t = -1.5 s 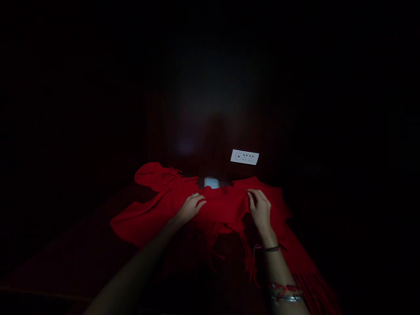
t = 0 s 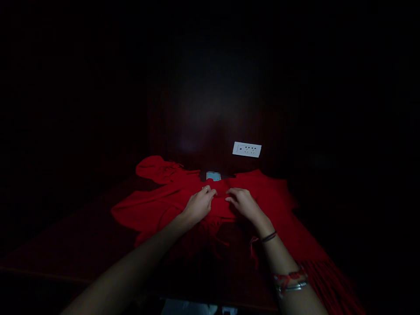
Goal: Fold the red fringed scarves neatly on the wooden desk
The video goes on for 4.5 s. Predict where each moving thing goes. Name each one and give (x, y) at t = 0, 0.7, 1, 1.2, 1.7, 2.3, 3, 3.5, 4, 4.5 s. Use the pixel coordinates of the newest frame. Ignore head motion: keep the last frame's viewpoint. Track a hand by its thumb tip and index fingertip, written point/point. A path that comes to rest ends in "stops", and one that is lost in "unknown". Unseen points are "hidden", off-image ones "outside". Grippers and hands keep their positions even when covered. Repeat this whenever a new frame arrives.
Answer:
red fringed scarf: (210, 213) (212, 208) (213, 207) (214, 207) (213, 206) (214, 205) (212, 203) (214, 203) (213, 192) (213, 191)
left hand: (211, 197)/(215, 196) (212, 198)/(213, 195) (213, 196)/(215, 199) (212, 196)/(213, 195) (206, 196)/(213, 197) (213, 194)/(216, 193) (206, 191)/(205, 192) (212, 196)/(213, 199) (208, 200)/(217, 197) (212, 191)/(214, 195)
right hand: (225, 197)/(224, 196) (226, 197)/(225, 200) (226, 196)/(224, 197) (226, 195)/(226, 197) (227, 196)/(226, 197) (225, 196)/(224, 199) (230, 196)/(224, 195) (224, 196)/(221, 193) (224, 194)/(220, 194) (229, 190)/(227, 191)

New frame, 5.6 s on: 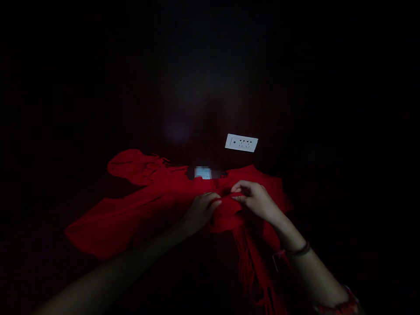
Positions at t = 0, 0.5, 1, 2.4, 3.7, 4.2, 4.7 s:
red fringed scarf: (213, 210) (209, 214) (209, 219) (211, 220) (207, 224) (202, 215) (197, 228)
left hand: (219, 201)/(221, 203) (204, 209)/(214, 208) (210, 208)/(211, 212) (213, 211)/(215, 214) (208, 201)/(206, 197) (196, 190)/(196, 190) (199, 194)/(197, 199)
right hand: (234, 198)/(231, 196) (227, 210)/(220, 205) (231, 208)/(228, 208) (228, 211)/(224, 209) (247, 210)/(248, 201) (271, 169)/(265, 164) (219, 207)/(217, 194)

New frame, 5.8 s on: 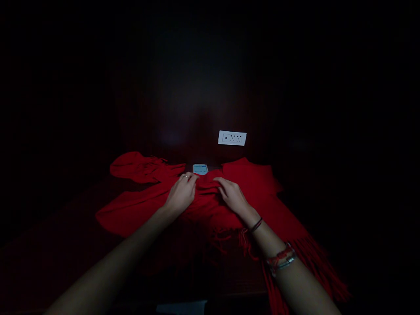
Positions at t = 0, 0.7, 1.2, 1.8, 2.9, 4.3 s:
left hand: (196, 183)/(199, 179) (196, 178)/(198, 179) (210, 194)/(212, 187) (211, 195)/(213, 181) (209, 192)/(209, 188) (202, 181)/(202, 183)
right hand: (219, 187)/(212, 181) (222, 185)/(219, 180) (222, 185)/(217, 185) (222, 186)/(217, 184) (214, 193)/(211, 178) (226, 182)/(223, 183)

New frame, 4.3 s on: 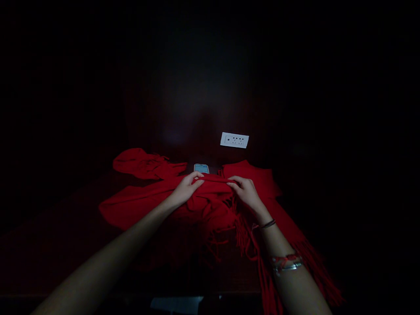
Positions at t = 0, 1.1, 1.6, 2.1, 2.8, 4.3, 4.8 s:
red fringed scarf: (200, 203) (222, 175) (201, 202) (226, 178) (201, 179) (179, 180) (188, 196)
left hand: (204, 180)/(204, 182) (164, 145)/(164, 148) (194, 156)/(193, 162) (189, 180)/(186, 180) (99, 140)/(93, 137) (87, 175)/(83, 174) (228, 180)/(229, 176)
right hand: (227, 182)/(224, 183) (294, 109)/(291, 113) (203, 163)/(202, 165) (303, 59)/(290, 73) (279, 132)/(278, 136) (276, 146)/(271, 146) (256, 133)/(247, 127)

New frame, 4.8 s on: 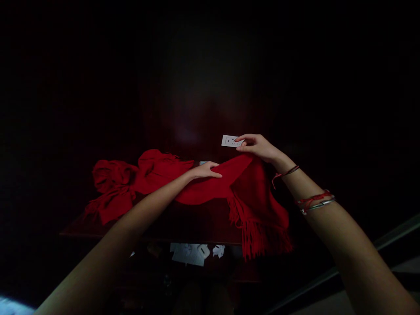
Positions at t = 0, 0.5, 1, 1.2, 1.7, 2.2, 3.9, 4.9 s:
red fringed scarf: (197, 186) (193, 171) (197, 163) (198, 165) (192, 192) (188, 197) (205, 145) (190, 177)
left hand: (223, 176)/(224, 173) (166, 124)/(166, 120) (144, 126)/(142, 125) (142, 139)/(139, 137) (151, 159)/(148, 162) (131, 176)/(127, 178) (125, 102)/(119, 104) (158, 140)/(154, 142)
right hand: (237, 149)/(235, 142) (251, 170)/(250, 173) (270, 157)/(267, 157) (283, 149)/(280, 150) (263, 167)/(259, 165) (286, 181)/(276, 181) (337, 107)/(331, 110) (252, 158)/(252, 163)

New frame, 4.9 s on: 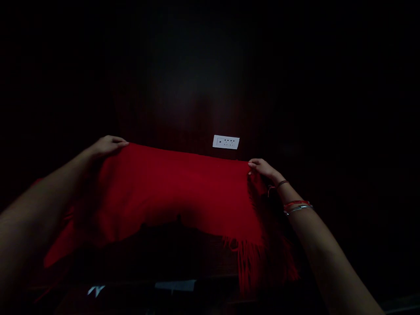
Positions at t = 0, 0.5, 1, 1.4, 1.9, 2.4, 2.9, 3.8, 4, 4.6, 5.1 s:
red fringed scarf: (174, 188) (166, 208) (168, 216) (173, 217) (171, 213) (158, 198) (163, 201) (169, 201) (171, 208) (172, 204) (165, 203)
left hand: (132, 144)/(128, 146) (110, 188)/(113, 183) unknown
right hand: (248, 164)/(247, 169) (263, 212)/(261, 214) (237, 198)/(235, 197) (238, 197)/(234, 196) (246, 193)/(246, 193) (262, 187)/(262, 186) (272, 190)/(272, 187) (277, 184)/(276, 185) (254, 192)/(254, 193) (240, 229)/(233, 220) (221, 235)/(219, 224)

